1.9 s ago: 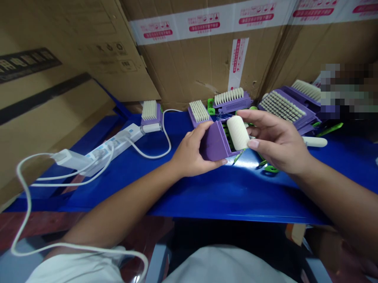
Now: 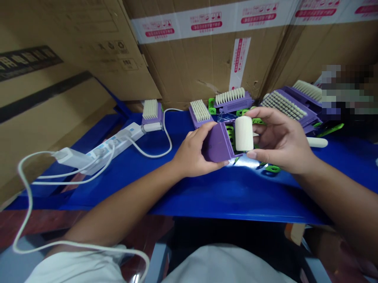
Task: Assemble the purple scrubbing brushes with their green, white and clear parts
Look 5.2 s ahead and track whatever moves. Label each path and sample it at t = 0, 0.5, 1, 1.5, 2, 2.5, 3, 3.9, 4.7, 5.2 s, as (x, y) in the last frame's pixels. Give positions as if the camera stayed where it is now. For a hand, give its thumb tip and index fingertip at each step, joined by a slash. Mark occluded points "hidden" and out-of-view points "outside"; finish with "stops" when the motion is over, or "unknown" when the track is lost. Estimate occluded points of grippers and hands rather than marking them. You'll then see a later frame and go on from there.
white ribbed roller with green ends: (244, 134) (244, 134) (243, 135) (243, 137) (245, 140) (245, 141) stops
right hand: (242, 162)/(247, 117) (241, 162)/(245, 120) (241, 161)/(242, 119) (240, 165)/(240, 122) (238, 165)/(237, 125) (236, 167)/(235, 124) (235, 166)/(235, 124) (235, 168)/(234, 123) (234, 172)/(234, 129) (233, 171)/(232, 130)

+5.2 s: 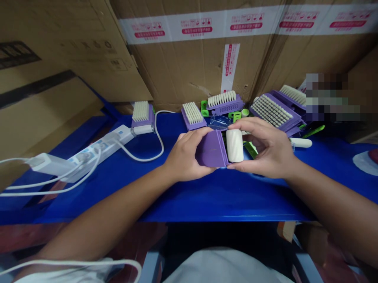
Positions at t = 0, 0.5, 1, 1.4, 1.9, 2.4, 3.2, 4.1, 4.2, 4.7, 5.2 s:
purple scrubbing brush with white bristles: (211, 150) (211, 150) (209, 141) (209, 141) (210, 142) (211, 143) (213, 141) (208, 142) (210, 143) stops
white ribbed roller with green ends: (234, 145) (235, 146) (235, 141) (236, 140) (236, 140) (232, 140) (231, 138) (234, 137) (236, 139) (240, 135) (244, 137)
left hand: (216, 164)/(214, 132) (215, 164)/(214, 132) (206, 151)/(209, 125) (202, 149)/(207, 125) (202, 148)/(210, 127) (207, 153)/(209, 124) (213, 154)/(213, 126) (206, 157)/(208, 128) (205, 154)/(207, 127) (201, 149)/(209, 124) (203, 152)/(210, 126)
right hand: (225, 173)/(223, 132) (225, 175)/(223, 133) (227, 164)/(226, 133) (229, 155)/(233, 131) (229, 155)/(232, 130) (227, 153)/(227, 129) (225, 150)/(220, 129) (231, 145)/(223, 133) (231, 142)/(225, 134) (233, 146)/(227, 129) (238, 148)/(230, 132)

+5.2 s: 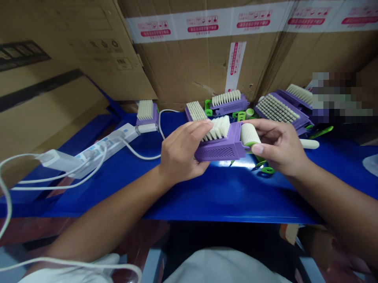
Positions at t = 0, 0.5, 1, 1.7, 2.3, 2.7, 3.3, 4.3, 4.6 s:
white ribbed roller with green ends: (250, 137) (249, 136) (243, 135) (241, 135) (241, 136) (241, 136) (240, 136) (238, 133) (241, 137)
left hand: (207, 151)/(216, 125) (208, 151)/(217, 123) (206, 147)/(213, 123) stops
right hand: (245, 148)/(236, 131) (244, 145)/(235, 130) (246, 130)/(230, 130) (244, 132)/(231, 136) (243, 132)/(230, 136) (242, 133)/(230, 136) (241, 133)/(229, 136) (230, 145)/(233, 125) (231, 153)/(242, 121)

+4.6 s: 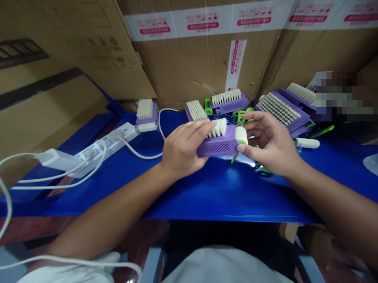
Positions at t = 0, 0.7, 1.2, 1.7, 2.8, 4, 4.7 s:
purple scrubbing brush with white bristles: (215, 141) (214, 139) (210, 134) (212, 137) (214, 141) (210, 125) (176, 122)
white ribbed roller with green ends: (241, 137) (239, 136) (238, 127) (239, 131) (242, 138) (257, 132) (222, 127)
left hand: (204, 146)/(217, 123) (203, 143)/(216, 122) (205, 142)/(209, 118) (206, 143)/(210, 118) (210, 146)/(217, 125) (208, 146)/(200, 108) (186, 143)/(184, 117)
right hand: (230, 152)/(242, 120) (229, 153)/(238, 120) (242, 143)/(250, 139) (248, 138)/(248, 138) (226, 157)/(231, 126) (233, 158)/(243, 117) (234, 145)/(236, 120)

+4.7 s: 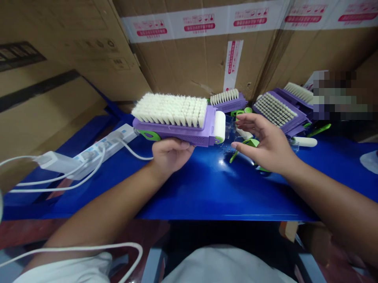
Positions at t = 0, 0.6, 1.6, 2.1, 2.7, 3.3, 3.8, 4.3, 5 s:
purple scrubbing brush with white bristles: (174, 123) (174, 123) (176, 124) (177, 124) (178, 125) (179, 125) (181, 126) (187, 128) (191, 130)
white ribbed roller with green ends: (220, 127) (219, 129) (221, 132) (222, 133) (223, 134) (224, 134) (226, 136) (229, 140) (231, 144)
clear plastic cover: hidden hidden (263, 133) (265, 131) (270, 123) (246, 130) (239, 140) (235, 143) (235, 145)
left hand: (185, 144)/(182, 118) (188, 143)/(189, 120) (188, 147)/(188, 116) unknown
right hand: (232, 145)/(234, 120) (248, 133)/(243, 119) (266, 136)/(258, 123) (259, 136)/(260, 127) (255, 129)/(266, 96) (246, 124)/(243, 122) (239, 136)/(237, 134) (237, 139)/(235, 139) (235, 142)/(235, 141)

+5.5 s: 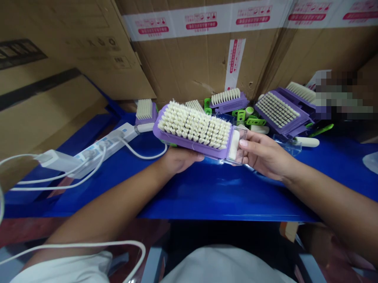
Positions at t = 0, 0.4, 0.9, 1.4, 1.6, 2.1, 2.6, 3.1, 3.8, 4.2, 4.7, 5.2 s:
right hand: (235, 143)/(236, 141) (235, 145)/(234, 143) (236, 145)/(233, 144) (237, 147)/(232, 144) (237, 148)/(232, 144) (237, 149)/(232, 144) (236, 151)/(233, 144) (236, 150)/(231, 144) (236, 150)/(231, 145) stops

